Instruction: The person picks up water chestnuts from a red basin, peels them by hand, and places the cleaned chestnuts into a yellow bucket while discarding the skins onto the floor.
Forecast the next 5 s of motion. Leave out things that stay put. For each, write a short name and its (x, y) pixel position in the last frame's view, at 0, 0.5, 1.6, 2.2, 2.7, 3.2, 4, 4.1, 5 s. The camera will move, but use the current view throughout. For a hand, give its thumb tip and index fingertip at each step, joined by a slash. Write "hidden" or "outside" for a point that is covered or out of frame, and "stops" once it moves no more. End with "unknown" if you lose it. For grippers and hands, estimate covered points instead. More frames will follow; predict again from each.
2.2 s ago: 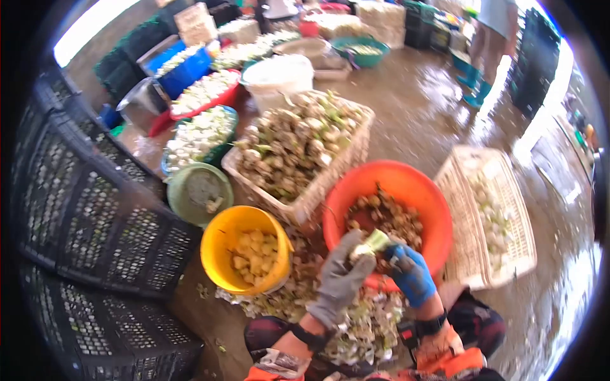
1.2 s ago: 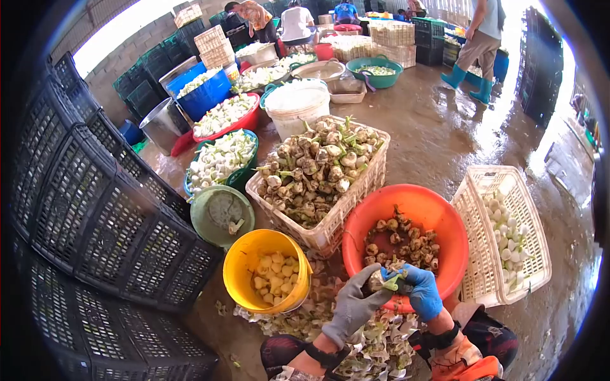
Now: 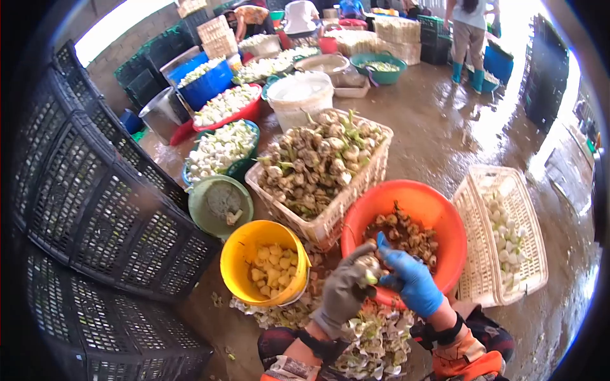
garlic bulb with green stem: (369, 269) (378, 284) (391, 295) hidden hidden hidden hidden hidden hidden
garlic bulb with green stem: hidden hidden (394, 221) (382, 216) (379, 239) (381, 275) (382, 273) (373, 273) (388, 284)
left hand: (359, 265)/(369, 248) (372, 273)/(387, 273) (398, 291)/(391, 275) (391, 288)/(388, 279) (387, 276)/(374, 264) (391, 287)/(379, 254) (383, 277)/(380, 259) (380, 275)/(382, 262) (376, 268)/(395, 261)
right hand: (386, 279)/(382, 249) (390, 278)/(389, 270) (394, 303)/(400, 273) (388, 221)/(387, 210) (387, 241)/(388, 234) (392, 263)/(391, 249) (388, 285)/(385, 268) (384, 286)/(380, 271) (402, 285)/(397, 271)

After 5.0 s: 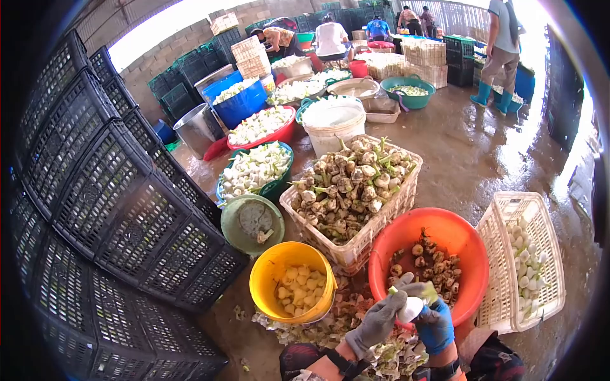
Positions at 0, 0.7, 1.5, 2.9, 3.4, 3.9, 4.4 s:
garlic bulb with green stem: (410, 308) (385, 302) (400, 300) (384, 299) (384, 305) (384, 307) (390, 310)
garlic bulb with green stem: hidden (430, 247) (411, 243) (414, 294) (416, 294) (421, 297) (423, 291)
left hand: (400, 292)/(418, 286) (377, 285)/(389, 280) (400, 293)/(385, 281) (401, 291)/(403, 288) (402, 294)/(400, 289) (405, 299)/(405, 292) (407, 301)/(407, 288)
right hand: (423, 309)/(420, 295) (402, 349)/(400, 335) (412, 258)/(410, 253) (419, 309)/(414, 296) (415, 319)/(422, 297) (431, 290)/(431, 287) (415, 307)/(419, 285)

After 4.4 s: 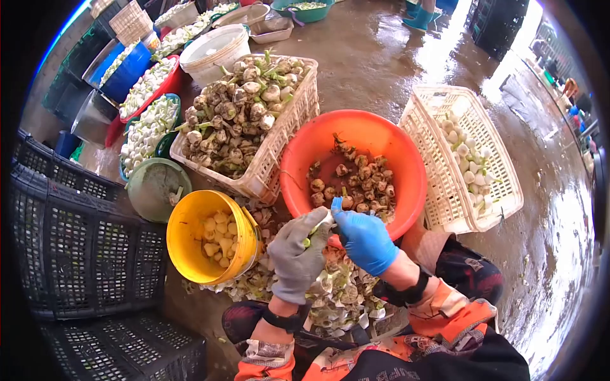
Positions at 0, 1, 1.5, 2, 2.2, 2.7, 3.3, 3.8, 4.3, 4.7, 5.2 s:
garlic bulb with green stem: (308, 243) (295, 245) (320, 230) (477, 172) hidden hidden hidden hidden hidden hidden hidden
garlic bulb with green stem: (325, 219) (318, 217) (354, 200) (476, 154) hidden hidden hidden hidden hidden hidden hidden
garlic bulb with green stem: (347, 202) (347, 202) (347, 202) (347, 202) (347, 202) (346, 202) (330, 227) (331, 231) (315, 229) (326, 236) (307, 227)
left hand: (324, 227)/(318, 211) (293, 221)/(290, 203) (324, 212)/(318, 196) (454, 176)/(438, 168) (353, 234)/(352, 232) (336, 228)/(340, 223) (345, 235)/(322, 203) (316, 218)/(347, 225) (323, 223)/(325, 210) (314, 213)/(336, 204) (280, 209)/(297, 196)
right hand: (340, 231)/(335, 202) (343, 220)/(339, 204) (364, 249)/(356, 233) (467, 169)/(462, 163) (415, 160)/(405, 154) (343, 208)/(345, 201) (335, 212)/(334, 198) (345, 216)/(341, 194) (347, 213)/(336, 200) (357, 258)/(356, 228) (417, 228)/(405, 222)

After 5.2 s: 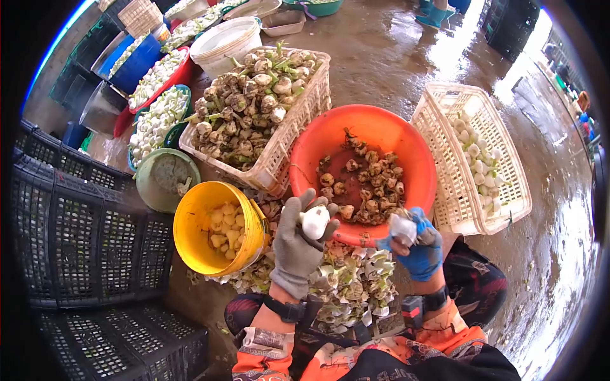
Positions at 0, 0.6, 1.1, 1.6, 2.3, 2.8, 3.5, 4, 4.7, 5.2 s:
garlic bulb with green stem: (315, 222) (334, 220) (317, 236) (368, 238) hidden hidden hidden hidden hidden hidden
garlic bulb with green stem: (327, 179) (327, 179) (327, 179) (327, 179) (325, 179) (338, 228) (350, 234) (350, 230) (359, 265) (372, 263)
left hand: (288, 203)/(306, 191) (329, 213)/(323, 188) (297, 205)/(322, 182) (355, 231)/(366, 234) (365, 252)/(362, 247) (354, 231)/(325, 202) (362, 246)/(357, 211) (355, 232)/(351, 214) (358, 252)/(371, 241) (379, 271)/(364, 223)
right hand: (426, 228)/(414, 221) (342, 229)/(345, 230) (352, 244)/(348, 252) (356, 257)/(361, 226) (325, 176)/(321, 172) (345, 208)/(339, 195) (368, 228)/(366, 202) (377, 225)/(375, 203) (375, 271)/(371, 258) (373, 245)/(376, 246)

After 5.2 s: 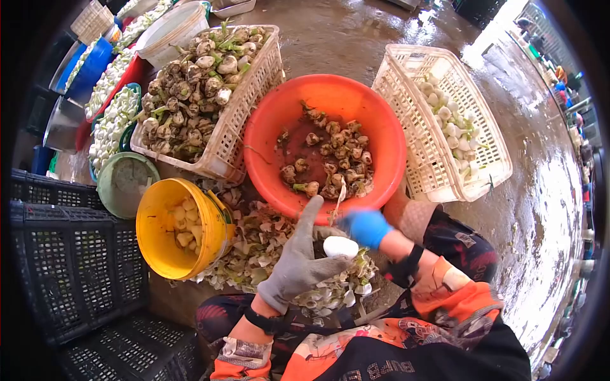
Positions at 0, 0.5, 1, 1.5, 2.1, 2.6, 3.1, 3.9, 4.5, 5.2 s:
garlic bulb with green stem: (340, 248) (414, 159) hidden hidden hidden hidden hidden hidden hidden hidden
garlic bulb with green stem: (311, 189) (311, 189) (307, 184) (303, 213) (308, 225) (299, 236) (252, 224) (400, 163) hidden hidden
garlic bulb with green stem: (288, 174) (288, 174) (288, 174) (288, 174) (288, 174) (288, 174) (288, 174) (288, 174) (287, 175) (301, 231)
left hand: (347, 260)/(324, 204) (341, 241)/(319, 209) (328, 227)/(320, 212) (318, 216)/(293, 193) (277, 210)/(325, 229) (307, 224)/(301, 213) (223, 204)/(255, 180) (331, 217)/(316, 198) (230, 195)/(252, 189) (282, 215)/(290, 193)
right hand: (341, 224)/(345, 224) (429, 164)/(413, 150) (304, 192)/(301, 187) (310, 192)/(308, 185) (327, 210)/(319, 199) (325, 231)/(311, 218) (335, 271)/(327, 257) (393, 164)/(394, 146) (287, 174)/(284, 169) (357, 176)/(344, 163)

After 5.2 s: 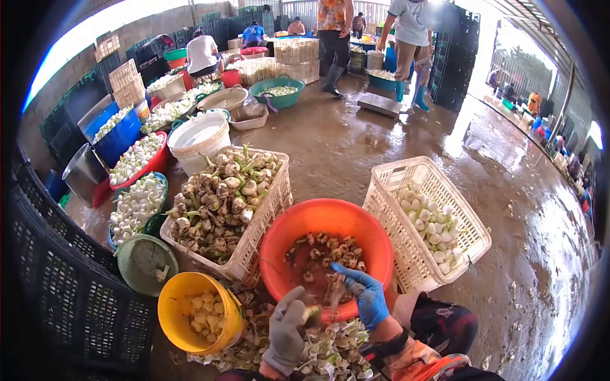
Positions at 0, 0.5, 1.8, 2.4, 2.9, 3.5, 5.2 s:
garlic bulb with green stem: (310, 314) (322, 308) (307, 313) (218, 300) hidden hidden hidden
garlic bulb with green stem: (309, 276) (309, 276) (309, 276) (309, 276) (307, 276) (304, 306) (292, 309)
left hand: (297, 304)/(302, 291) (325, 318)/(309, 292) (296, 301)/(307, 295) (202, 303)/(217, 287) (325, 318)/(325, 311) (307, 308)/(294, 288) (270, 301)/(288, 286)
right hand: (347, 279)/(338, 270) (318, 302)/(315, 291) (322, 310)/(316, 299) (314, 357)/(314, 351) (308, 268)/(304, 260) (307, 287)/(297, 280) (380, 298)/(361, 290)

